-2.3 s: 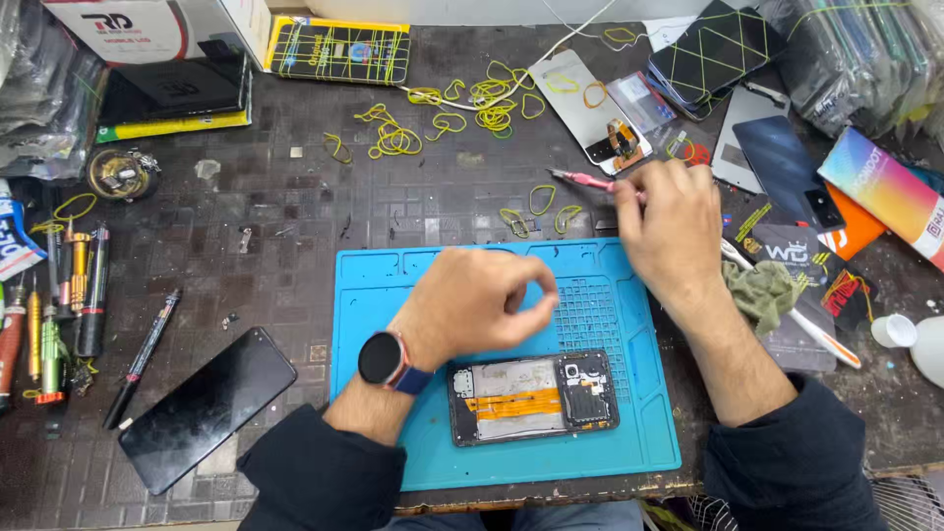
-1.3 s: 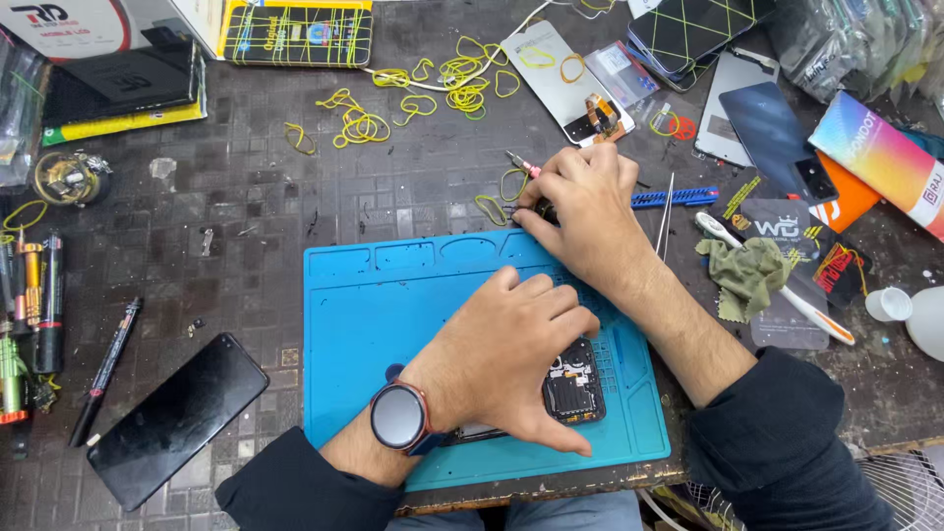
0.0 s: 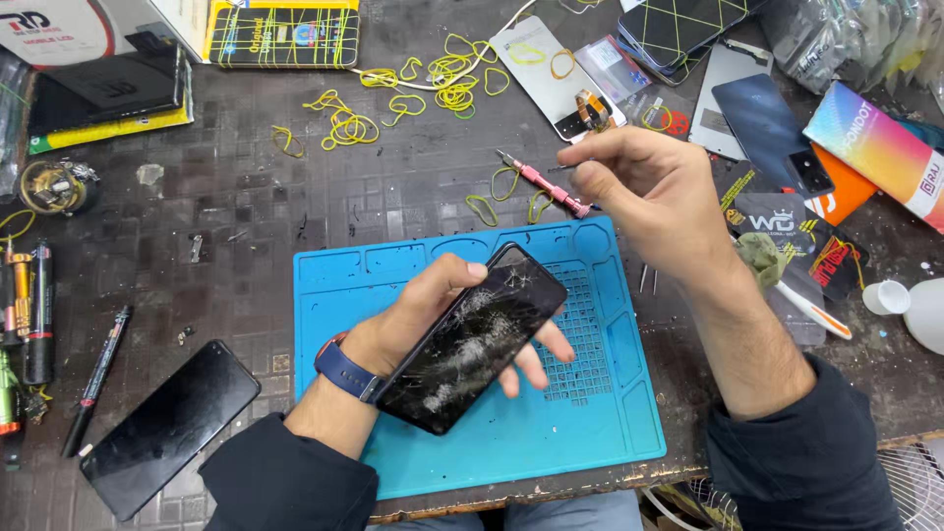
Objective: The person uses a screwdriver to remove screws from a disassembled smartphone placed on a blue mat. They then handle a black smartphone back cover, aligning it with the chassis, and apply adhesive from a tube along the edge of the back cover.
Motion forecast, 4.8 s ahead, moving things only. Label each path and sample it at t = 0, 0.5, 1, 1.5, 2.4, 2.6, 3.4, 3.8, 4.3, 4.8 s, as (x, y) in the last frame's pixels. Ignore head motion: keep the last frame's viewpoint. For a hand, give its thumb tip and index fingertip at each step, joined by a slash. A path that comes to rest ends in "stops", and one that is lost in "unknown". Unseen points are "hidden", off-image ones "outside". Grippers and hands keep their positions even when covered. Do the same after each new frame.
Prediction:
disassembled smartphone chassis: (472, 339) (477, 384) (484, 388) (469, 405) (472, 397) (475, 401) (475, 417) (471, 420) (456, 414) (466, 402)
small SIM card tray: (562, 167) (559, 255) (531, 329) (540, 353) (527, 320) hidden hidden hidden hidden hidden
left hand: (481, 267)/(556, 310) (430, 373)/(571, 365) (446, 382)/(577, 369) (455, 403)/(566, 367) (456, 373)/(562, 343) (460, 382)/(552, 354) (458, 408)/(540, 373) (452, 411)/(542, 381) (441, 416)/(526, 384) (497, 357)/(559, 326)
right hand: (582, 172)/(571, 156) (576, 272)/(559, 230) (553, 318)/(556, 286) (552, 350)/(586, 337) (533, 338)/(543, 308) (538, 337)/(543, 325) (527, 368)/(542, 353) (522, 366)/(534, 359) (517, 367)/(522, 360) (636, 185)/(607, 207)

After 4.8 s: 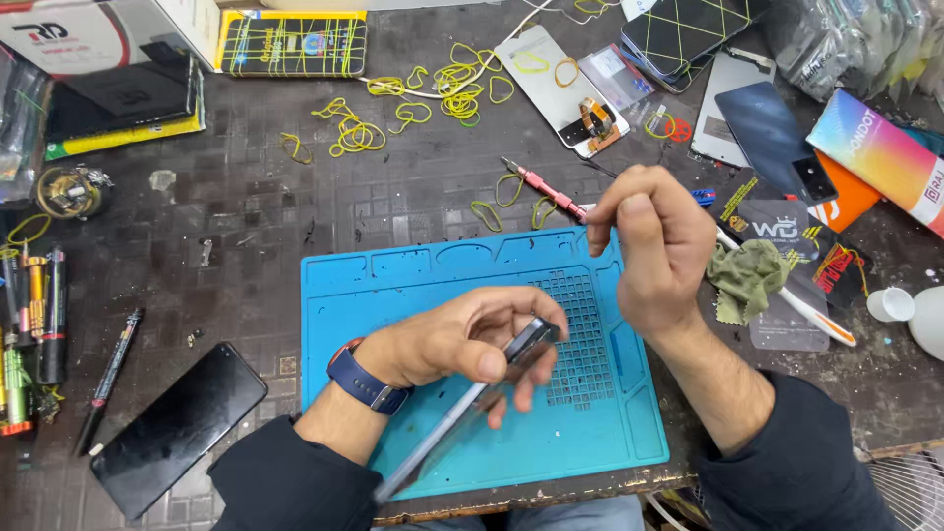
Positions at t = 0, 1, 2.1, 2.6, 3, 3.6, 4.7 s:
disassembled smartphone chassis: (465, 410) (511, 388) (502, 386) (497, 390) (486, 393) stops
black smartphone back cover: (774, 143) (774, 143) (774, 143) (764, 129) (762, 128) (855, 66) (434, 374)
left hand: (495, 365)/(558, 335) (490, 311)/(520, 299) (463, 369)/(476, 353) (463, 364)/(474, 353) (463, 363)/(474, 352) (473, 344)/(473, 344) (456, 224)/(457, 219)
right hand: (632, 195)/(604, 217) (649, 150)/(624, 177) (562, 218)/(568, 220) (760, 159)/(813, 145) (735, 168)/(815, 143) (801, 119)/(857, 91) (488, 417)/(452, 334)

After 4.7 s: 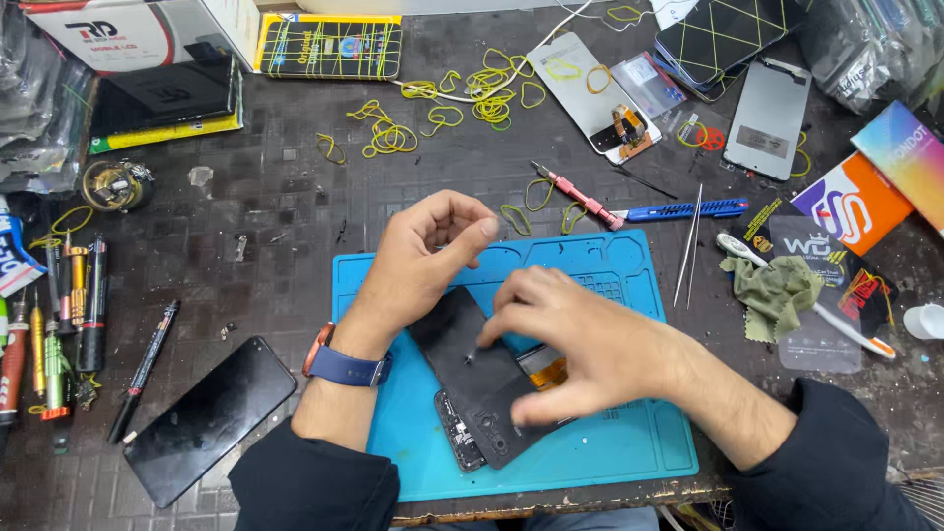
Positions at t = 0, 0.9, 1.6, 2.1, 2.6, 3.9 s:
black smartphone back cover: (479, 376) (548, 268) (579, 347) (574, 317) (553, 321) (558, 312)
left hand: (492, 227)/(491, 222) (494, 234)/(518, 244) (526, 282)/(537, 267) (518, 278)/(523, 269) (512, 267)/(512, 263) (504, 251)/(509, 247)
right hand: (520, 422)/(485, 337) (581, 270)/(584, 229) (588, 292)/(562, 275) (590, 253)/(587, 244) (606, 242)/(592, 246) (597, 256)/(595, 268)

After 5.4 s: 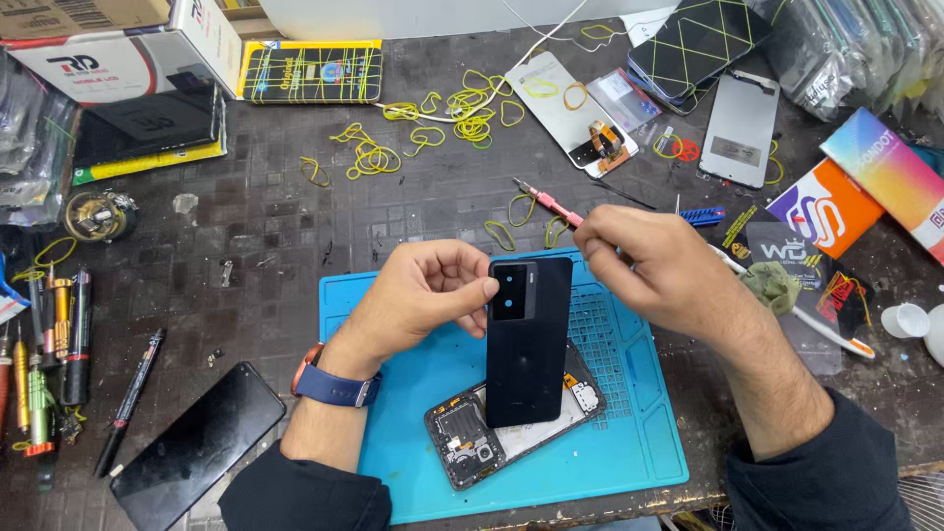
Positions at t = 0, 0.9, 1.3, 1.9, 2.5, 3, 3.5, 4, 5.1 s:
disassembled smartphone chassis: (510, 428) (510, 428) (510, 428) (510, 428) (510, 428) (510, 428) (510, 425) (524, 463) (525, 445)
black smartphone back cover: (527, 341) (525, 346) (527, 343) (527, 343) (529, 342) (527, 315) (417, 319) (472, 343) (430, 311)
left hand: (488, 286)/(492, 283) (489, 291)/(491, 285) (489, 288)/(491, 284) (491, 291)/(492, 284) (491, 292)/(494, 283) (478, 269)/(489, 262) (375, 211)/(472, 214) (436, 234)/(517, 241) (352, 208)/(453, 206)
right hand: (590, 249)/(582, 242) (582, 272)/(582, 265) (585, 266)/(583, 264) (585, 273)/(584, 267) (587, 275)/(591, 266) (594, 273)/(608, 289) (562, 461)/(513, 373) (570, 520)/(519, 388) (537, 471)/(510, 390)

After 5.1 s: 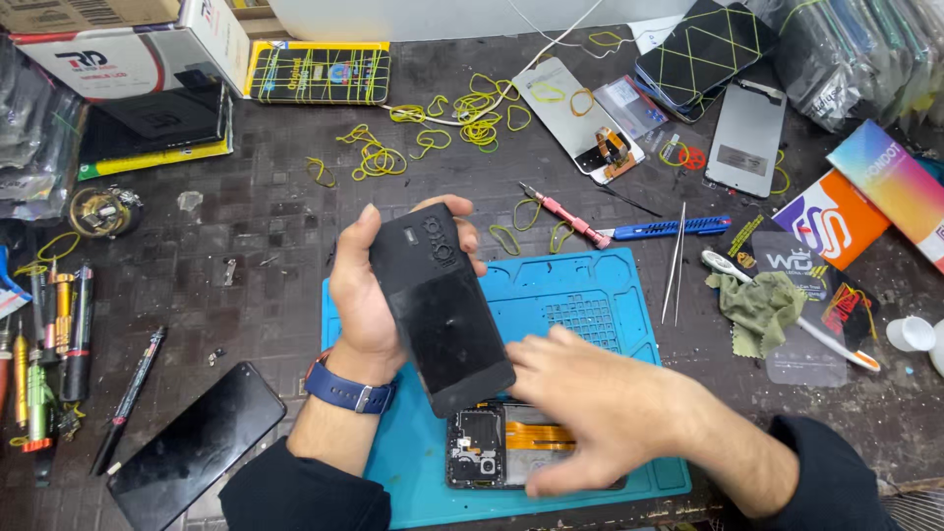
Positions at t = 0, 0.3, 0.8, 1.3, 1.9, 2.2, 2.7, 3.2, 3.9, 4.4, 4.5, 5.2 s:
black smartphone back cover: (440, 310) (450, 314) (508, 366) (544, 378) (584, 367) (587, 367) (570, 377) (575, 374) (583, 362) (579, 364) (581, 364) (584, 379)
left hand: (365, 205)/(465, 206) (360, 201)/(485, 206) (458, 231)/(547, 269) (519, 281)/(496, 315) (514, 308)/(524, 325) (511, 313)/(516, 327) (517, 302)/(516, 299) (516, 306)/(514, 301) (506, 306)/(504, 299) (494, 307)/(498, 299) (496, 308)/(499, 300) (499, 327)/(498, 322)
right hand: (541, 473)/(516, 391) (523, 362)/(521, 344) (545, 308)/(564, 301) (553, 310)/(573, 317) (562, 302)/(580, 306) (561, 303)/(582, 307) (555, 311)/(574, 313) (555, 308)/(572, 310) (556, 299)/(574, 299) (562, 298)/(579, 300) (564, 299)/(579, 303) (556, 310)/(567, 313)

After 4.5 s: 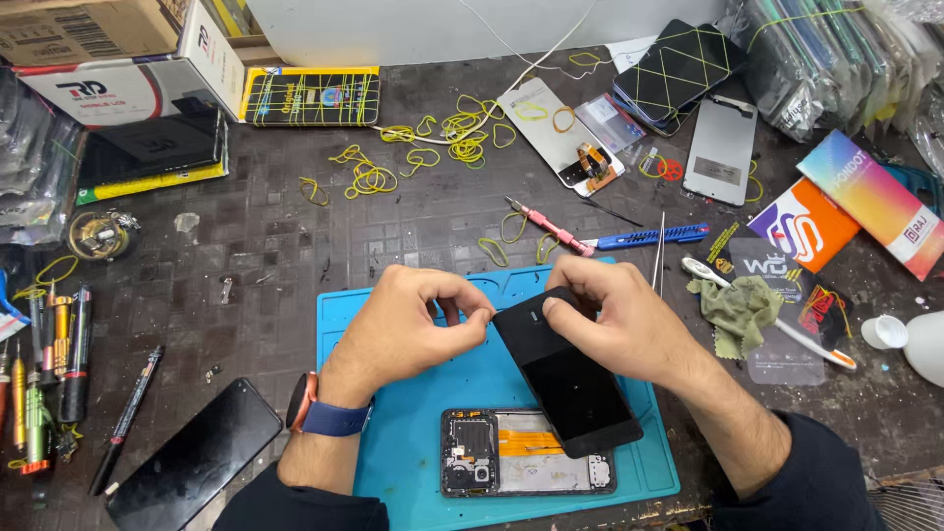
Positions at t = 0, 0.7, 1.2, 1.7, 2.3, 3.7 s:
black smartphone back cover: (566, 372) (570, 386) (567, 392) (561, 395) (562, 400) (557, 406)
left hand: (483, 320)/(487, 312) (486, 338)/(485, 333) (483, 334)/(478, 328) (501, 341)/(484, 341) (495, 343)/(487, 337) (490, 338)/(483, 332)
right hand: (548, 309)/(563, 313) (541, 320)/(552, 323) (537, 327)/(545, 326) (525, 329)/(533, 331) (524, 330)/(537, 334) (527, 336)/(540, 337)

